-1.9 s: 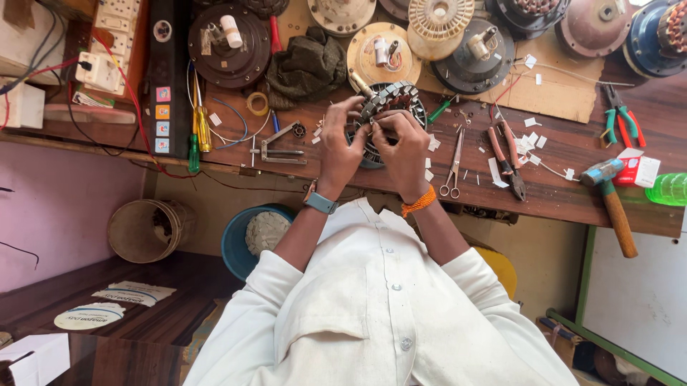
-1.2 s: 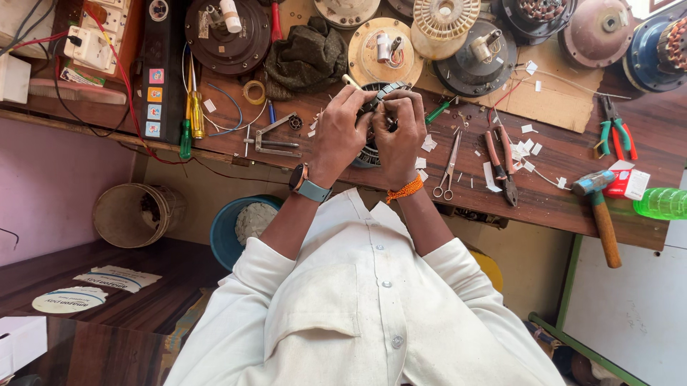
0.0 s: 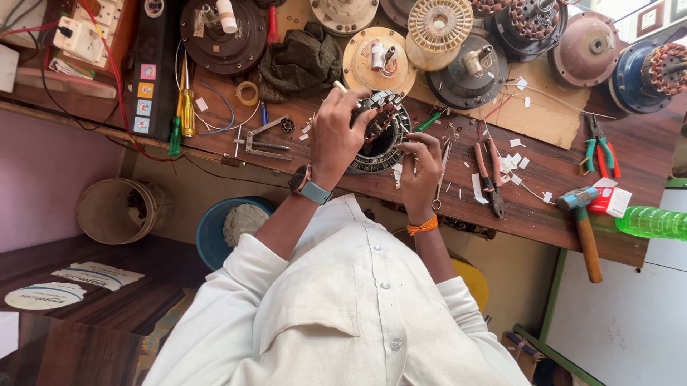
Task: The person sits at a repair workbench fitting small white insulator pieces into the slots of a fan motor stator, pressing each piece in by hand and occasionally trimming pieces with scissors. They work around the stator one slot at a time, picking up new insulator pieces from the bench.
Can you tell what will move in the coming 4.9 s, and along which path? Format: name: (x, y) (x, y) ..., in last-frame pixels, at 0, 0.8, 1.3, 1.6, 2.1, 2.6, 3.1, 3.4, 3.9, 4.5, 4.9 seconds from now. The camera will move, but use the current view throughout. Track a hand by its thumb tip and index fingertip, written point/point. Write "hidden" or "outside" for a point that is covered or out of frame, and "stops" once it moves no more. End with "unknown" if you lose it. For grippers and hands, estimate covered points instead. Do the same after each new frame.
small white insulator piece: hidden hidden hidden hidden hidden hidden hidden hidden (397, 128) (378, 162) (379, 159)
left hand: (374, 111)/(364, 94) (366, 130)/(356, 108) (381, 113)/(374, 97) (370, 124)/(362, 109) (366, 125)/(365, 109) (370, 121)/(360, 91) (370, 120)/(350, 94) (370, 122)/(344, 94) (365, 139)/(356, 112) (369, 163)/(375, 153) (374, 159)/(371, 154)
right hand: (406, 144)/(398, 139) (398, 132)/(391, 126) (407, 126)/(401, 120) (399, 129)/(395, 124) (388, 131)/(382, 126) (382, 127)/(382, 112) (374, 123)/(381, 116) (375, 120)/(380, 118) (407, 127)/(401, 130) (387, 155)/(380, 163) (400, 156)/(384, 156)

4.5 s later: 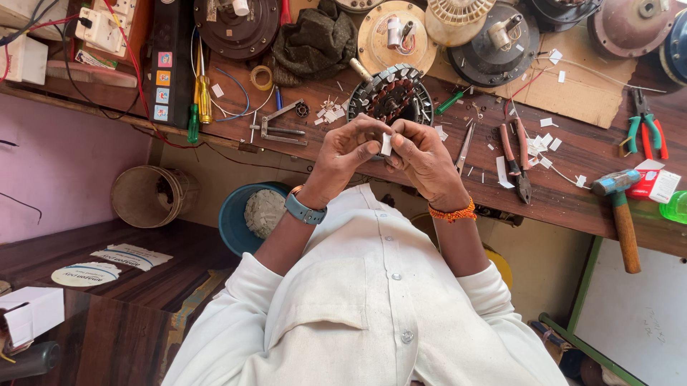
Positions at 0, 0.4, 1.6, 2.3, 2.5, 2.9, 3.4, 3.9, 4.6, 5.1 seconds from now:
small white insulator piece: (386, 144) (388, 140) (395, 151) (403, 150) (399, 149) (419, 152) (469, 186) (423, 153) (414, 182) (409, 158)
left hand: (376, 144)/(383, 133) (382, 140)/(380, 134) (392, 155)/(393, 146) (395, 151)/(399, 140) (398, 150)/(397, 138) (416, 147)/(416, 145) (392, 149)/(397, 150) (412, 164)/(415, 145) (378, 130)/(388, 126) (405, 157)/(402, 153)
right hand: (396, 136)/(389, 144) (411, 136)/(394, 137) (400, 157)/(405, 148) (405, 152)/(412, 145) (406, 149)/(410, 145) (427, 149)/(429, 151) (488, 180)/(480, 178) (423, 154)/(427, 136) (424, 176)/(421, 169) (418, 163)/(411, 146)

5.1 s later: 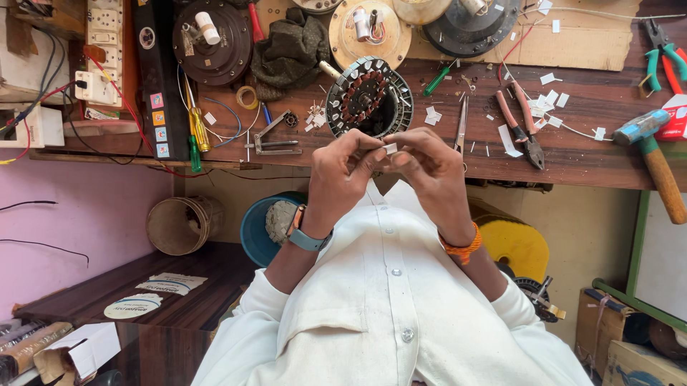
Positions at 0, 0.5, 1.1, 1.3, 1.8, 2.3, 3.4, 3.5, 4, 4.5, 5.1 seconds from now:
small white insulator piece: (390, 149) (394, 162) (400, 159) (391, 152) (385, 145) (392, 147) (388, 154) (383, 159) (395, 152) (398, 134) (425, 112)
left hand: (385, 149)/(381, 146) (384, 166)/(385, 158) (391, 161)/(392, 156) (385, 155)/(385, 151) (380, 148)/(376, 142) (387, 147)/(383, 139) (386, 160)/(387, 153) (383, 158)/(383, 153) (391, 158)/(393, 137) (392, 144)/(389, 134) (451, 307)/(448, 298)
right hand: (399, 153)/(390, 137) (396, 158)/(398, 160) (402, 155)/(405, 156) (398, 154)/(401, 144) (389, 144)/(391, 137) (396, 141)/(396, 139) (399, 150)/(391, 148) (392, 162)/(388, 159) (417, 136)/(414, 112) (404, 135)/(401, 133) (398, 132)/(395, 128)

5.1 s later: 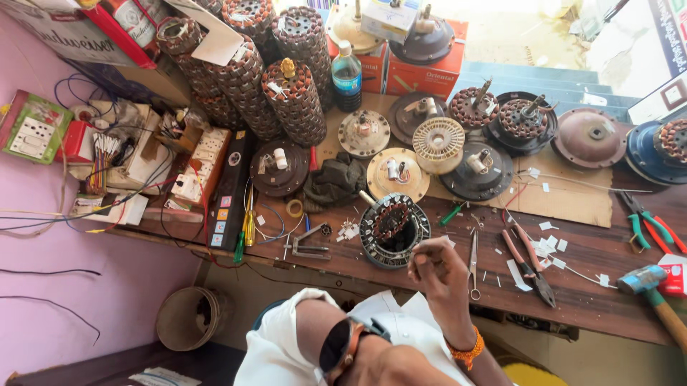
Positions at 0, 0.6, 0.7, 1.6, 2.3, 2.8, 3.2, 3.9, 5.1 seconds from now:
steel scissors: (472, 266) (472, 266) (472, 266) (472, 266) (472, 266) (472, 266) (472, 266) (472, 266) (438, 286)
small white insulator piece: (440, 242) hidden hidden (455, 287) (470, 301) (482, 314) (396, 306) hidden (399, 250)
left hand: outside (488, 385)/(482, 368) (481, 360)/(471, 342) (436, 326)/(433, 313) (373, 347)/(362, 310) (395, 305)/(391, 286) (391, 301)/(386, 293) (391, 293)/(391, 291) (393, 247)/(395, 243)
right hand: (418, 255)/(416, 252) (445, 248)/(436, 245) (451, 240)/(442, 237) (463, 288)/(469, 282) outside (488, 293)/(486, 295) (398, 312)/(398, 299) (419, 299)/(423, 293) (430, 325)/(411, 302)

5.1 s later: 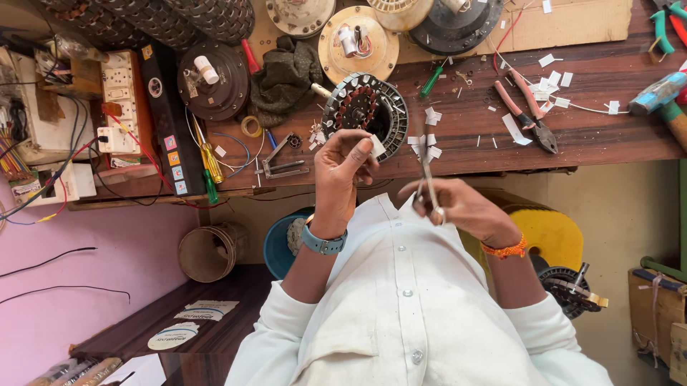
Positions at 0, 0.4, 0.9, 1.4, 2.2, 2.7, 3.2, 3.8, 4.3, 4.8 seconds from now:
steel scissors: (427, 175) (388, 182) (382, 177) (383, 172) (388, 171) (429, 144) (486, 131) (488, 140) stops
small white insulator piece: (376, 146) (367, 152) (360, 148) (358, 141) (360, 141) (358, 137) (353, 152) (364, 163) (369, 169) (372, 165)
left hand: (367, 144)/(369, 138) (357, 148)/(358, 140) (352, 143)/(353, 137) (350, 135)/(350, 129) (351, 135)/(352, 127) (346, 131)/(350, 122) (346, 152)/(345, 145) (360, 167)/(356, 165) (367, 178)/(364, 171) (375, 175)/(368, 158)
right hand: (425, 217)/(403, 195) (405, 253)/(379, 227) (396, 239)/(371, 217) (399, 230)/(378, 215) (408, 229)/(388, 216) (426, 193)/(417, 181) (462, 141)/(469, 133) (369, 166)/(372, 153) (373, 167)/(376, 155) (377, 156)/(382, 153)

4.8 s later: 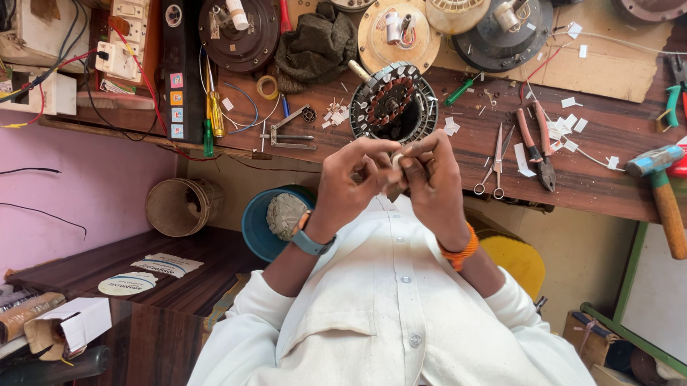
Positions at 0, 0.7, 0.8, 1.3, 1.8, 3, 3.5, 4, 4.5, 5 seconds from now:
fan motor stator with copper windings and shaft: (389, 98) (389, 98) (389, 98) (381, 90) (380, 88) (381, 84) (379, 82) (389, 83) (386, 90) (391, 86)
small white insulator piece: (396, 161) (378, 166) (377, 166) hidden hidden hidden hidden hidden hidden hidden
left hand: (398, 172)/(396, 154) (376, 173)/(370, 172) (374, 173)/(370, 171) (365, 110)/(360, 81) (367, 110)/(370, 76) (377, 100)/(378, 67) (375, 95)/(378, 62) (396, 87)/(379, 62) (384, 84)/(370, 62) (391, 79)/(380, 58)
right hand: (402, 154)/(408, 152) (378, 175)/(388, 165) (379, 175)/(389, 166) (374, 96)/(380, 95) (371, 91)/(379, 91) (380, 78)/(390, 82) (378, 76)/(383, 74) (412, 99)/(402, 82) (434, 111)/(424, 104) (428, 110)/(418, 103)

